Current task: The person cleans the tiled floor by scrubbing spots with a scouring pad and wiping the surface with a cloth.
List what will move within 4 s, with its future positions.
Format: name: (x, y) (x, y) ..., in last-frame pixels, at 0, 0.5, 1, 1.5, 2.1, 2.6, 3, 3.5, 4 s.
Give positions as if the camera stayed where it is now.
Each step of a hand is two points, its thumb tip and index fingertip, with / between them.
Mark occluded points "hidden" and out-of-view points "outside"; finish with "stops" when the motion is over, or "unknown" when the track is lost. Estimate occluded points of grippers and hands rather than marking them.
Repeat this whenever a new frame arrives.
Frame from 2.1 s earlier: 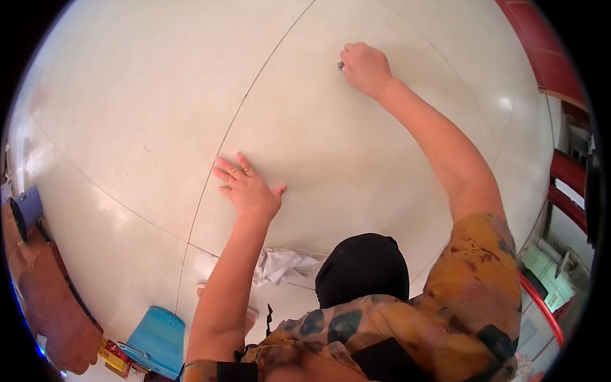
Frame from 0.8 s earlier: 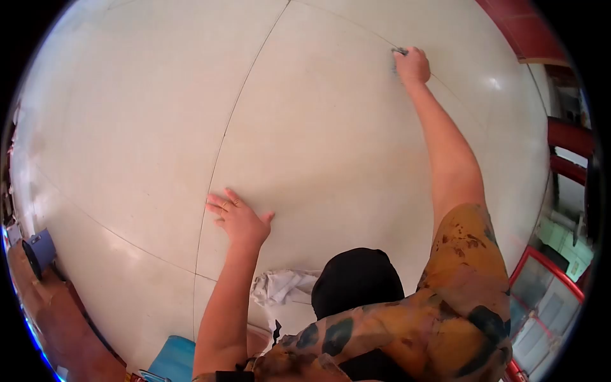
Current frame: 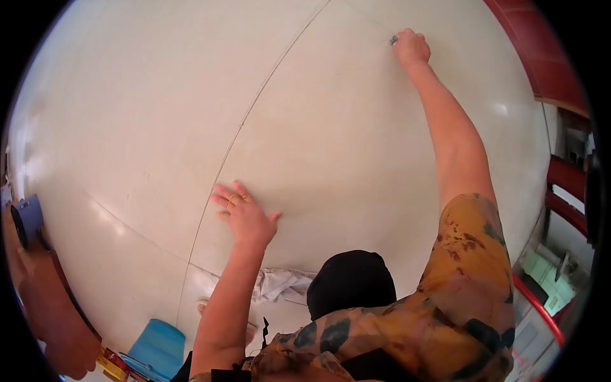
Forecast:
gray steel scouring pad: (393, 40) (263, 95) (237, 193) (267, 245) (267, 245) (267, 245) (267, 245) (267, 245) (183, 276)
white cleaning cloth: (282, 286) (282, 286) (282, 286) (353, 262) (418, 165) (404, 75) (328, 200) (385, 139) (413, 250)
left hand: (274, 216)/(232, 184) (274, 213)/(232, 185) (278, 301)/(280, 283) (337, 292)/(335, 270) (281, 207)/(249, 169) (286, 206)/(252, 166) (285, 205)/(253, 166) (277, 252)/(266, 223) (192, 286)/(187, 280)
right hand: (394, 44)/(395, 42) (272, 88)/(275, 87) (240, 205)/(237, 196) (351, 285)/(351, 259) (442, 164)/(459, 168) (404, 51)/(409, 41) (333, 183)/(321, 182) (370, 163)/(385, 144) (429, 259)/(437, 250)

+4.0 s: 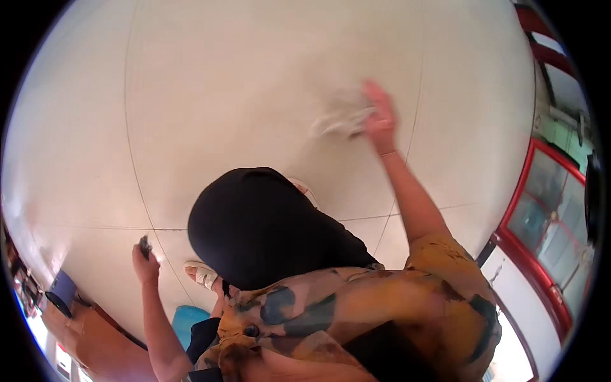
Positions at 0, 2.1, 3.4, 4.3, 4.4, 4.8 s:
gray steel scouring pad: (144, 247) (166, 326) (128, 257) (125, 249) (124, 249) (118, 300)
white cleaning cloth: (346, 115) (207, 144) (126, 128) (178, 139) (173, 152) (160, 196)
left hand: (150, 252)/(144, 248) (168, 324)/(163, 317) (129, 260)/(124, 263) (131, 255)/(126, 258) (129, 255)/(125, 257) (118, 311)/(117, 308)
right hand: (368, 115)/(366, 96) (198, 168)/(197, 166) (120, 139)/(113, 124) (198, 173)/(195, 158) (195, 185)/(193, 170) (171, 220)/(169, 210)

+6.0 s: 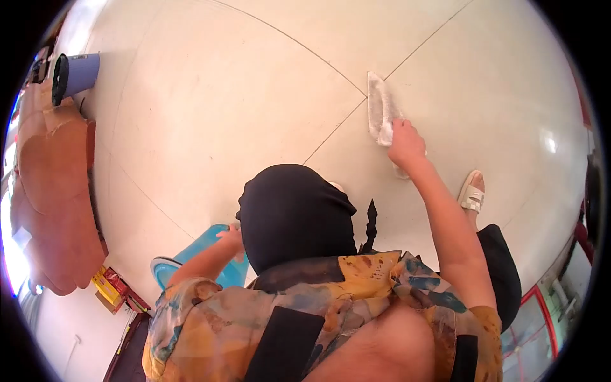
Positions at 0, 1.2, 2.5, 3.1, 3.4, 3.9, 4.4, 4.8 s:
gray steel scouring pad: hidden hidden (256, 189) (273, 197) (238, 195) (308, 162) (318, 158) (355, 142)
white cleaning cloth: (382, 110) (483, 166) (380, 201) (390, 233) (503, 178) (457, 231) (400, 287) (491, 223)
blue plastic bucket: (205, 260) (220, 268) stops
left hand: (239, 251)/(249, 239) (255, 182)/(252, 172) (259, 191)/(251, 183) (276, 198)/(267, 186) (244, 193)/(235, 182) (313, 164)/(307, 146) (323, 162)/(318, 143) (356, 150)/(357, 131)
right hand: (397, 144)/(398, 130) (476, 181)/(485, 173) (407, 194)/(400, 190) (411, 227)/(407, 226) (501, 191)/(508, 184) (474, 243)/(478, 235) (417, 282)/(418, 277) (485, 239)/(491, 235)

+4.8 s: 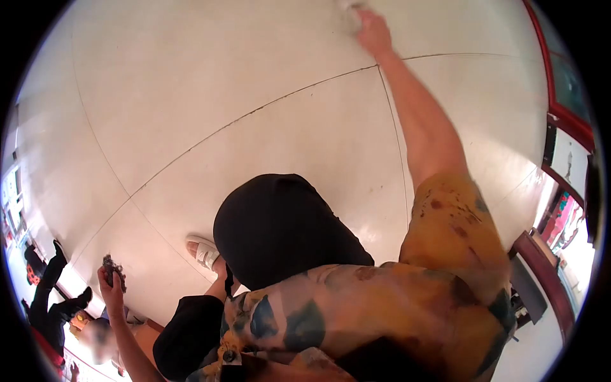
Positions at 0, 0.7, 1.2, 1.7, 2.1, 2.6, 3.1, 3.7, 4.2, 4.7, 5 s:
gray steel scouring pad: (114, 271) (120, 267) (124, 265) (202, 146) (355, 50) (327, 6) (325, 27) outside (321, 39) (366, 48) (295, 74)
white cleaning cloth: (351, 11) (396, 18) (355, 189) (329, 123) stops
left hand: (116, 273)/(110, 266) (123, 268)/(117, 260) (126, 268)/(120, 260) (195, 156)/(197, 139) (227, 154)/(227, 144) (199, 164)/(203, 168) (196, 160)/(197, 165) (196, 160)/(196, 165) (196, 160)/(197, 166) (199, 164)/(201, 168) (179, 207)/(180, 202)
right hand: (365, 32)/(361, 19) (396, 31)/(402, 19) (352, 190)/(345, 182) (232, 156)/(210, 123) (350, 62)/(355, 42) (334, 19)/(334, 16) (330, 30)/(334, 26) outside (332, 35)/(335, 36) (366, 57)/(368, 61) (298, 85)/(302, 87)

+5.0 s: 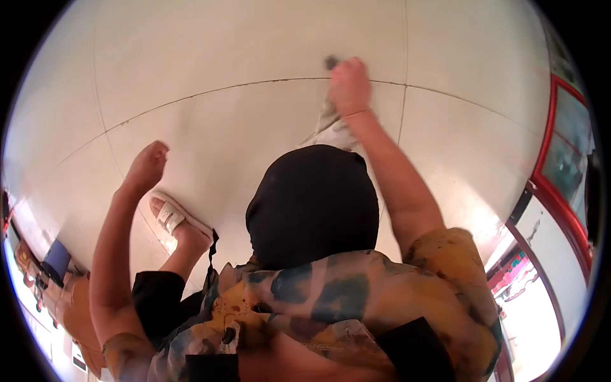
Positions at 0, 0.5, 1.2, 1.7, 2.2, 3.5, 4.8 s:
gray steel scouring pad: (331, 63) (284, 95) (326, 75) (340, 82) (344, 77) (166, 191) (117, 133)
left hand: (160, 156)/(163, 152) (143, 283)/(150, 279) (163, 280)/(171, 279) (129, 223)/(123, 221) (113, 202)/(117, 211) (114, 201)/(117, 209) (112, 201)/(108, 212)
right hand: (331, 75)/(332, 77) (296, 101)/(299, 100) (324, 87)/(328, 90) (334, 91)/(339, 66) (345, 84)/(353, 77) (172, 180)/(171, 175) (121, 132)/(121, 130)

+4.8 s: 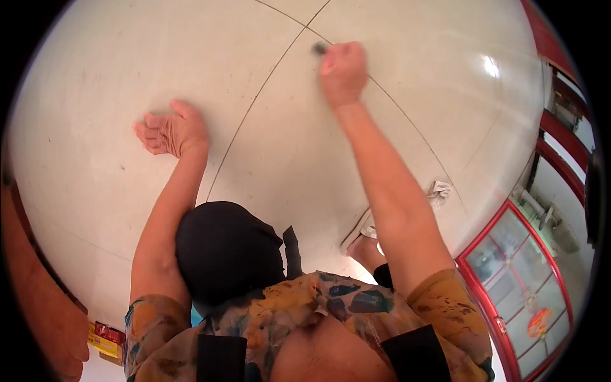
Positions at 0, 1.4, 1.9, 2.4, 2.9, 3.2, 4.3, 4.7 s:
gray steel scouring pad: (320, 49) (374, 5) (376, 8) (333, 33) (386, 29) (296, 9) (249, 37) (240, 49)
left hand: (175, 102)/(151, 114) (174, 103)/(147, 115) (176, 105)/(148, 116) (175, 103)/(149, 116) (176, 104)/(149, 115) (175, 103)/(147, 116) (250, 63)/(239, 47) (250, 72)/(234, 63)
right hand: (330, 56)/(334, 55) (373, 19)/(371, 14) (384, 20)/(379, 15) (359, 36)/(351, 31) (394, 40)/(393, 37) (308, 31)/(306, 25) (359, 180)/(366, 166) (360, 182)/(364, 169)

